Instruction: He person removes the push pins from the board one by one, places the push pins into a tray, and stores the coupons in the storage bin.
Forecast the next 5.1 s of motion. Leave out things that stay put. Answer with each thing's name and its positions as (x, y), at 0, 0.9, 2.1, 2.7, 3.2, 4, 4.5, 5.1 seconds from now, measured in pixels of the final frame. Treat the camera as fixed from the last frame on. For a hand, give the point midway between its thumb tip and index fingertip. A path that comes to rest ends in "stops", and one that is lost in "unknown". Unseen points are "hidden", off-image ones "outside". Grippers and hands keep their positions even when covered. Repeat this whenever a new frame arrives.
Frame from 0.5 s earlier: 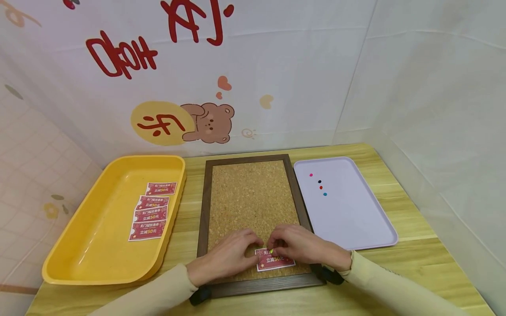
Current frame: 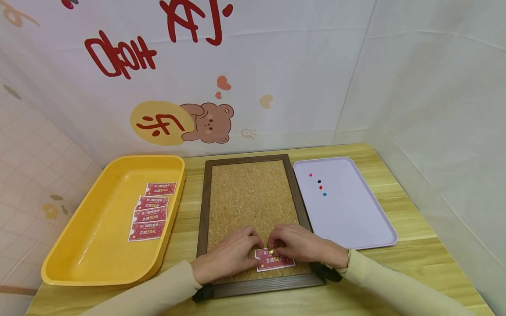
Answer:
red coupon: (275, 259) (275, 259) (275, 259) (275, 259) (275, 259) (273, 258) (269, 251) (255, 246)
yellow push pin: (271, 251) hidden (271, 252) (272, 251) (273, 252) (274, 246) (280, 237) (288, 224)
left hand: (261, 260) (264, 258) (261, 258) (261, 257) (260, 257) (260, 256) (256, 247) (244, 237)
right hand: (273, 254) (274, 253) (274, 254) (273, 254) (274, 255) (277, 248) (281, 236) (290, 227)

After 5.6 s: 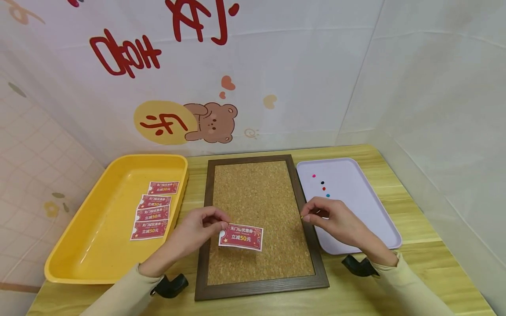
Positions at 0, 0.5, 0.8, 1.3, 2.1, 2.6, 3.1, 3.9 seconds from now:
red coupon: (241, 237) (219, 227) (202, 220) (173, 211) (148, 211) (147, 216) (149, 218) (152, 214)
yellow push pin: (302, 219) (314, 211) (320, 208) (328, 202) (332, 197) (332, 198) (331, 203) (330, 205)
left hand: (226, 226) (201, 218) (183, 212) (151, 206) (129, 206) (131, 210) (135, 212) (137, 220)
right hand: (305, 220) (317, 213) (323, 210) (330, 205) (334, 199) (335, 200) (336, 204) (334, 205)

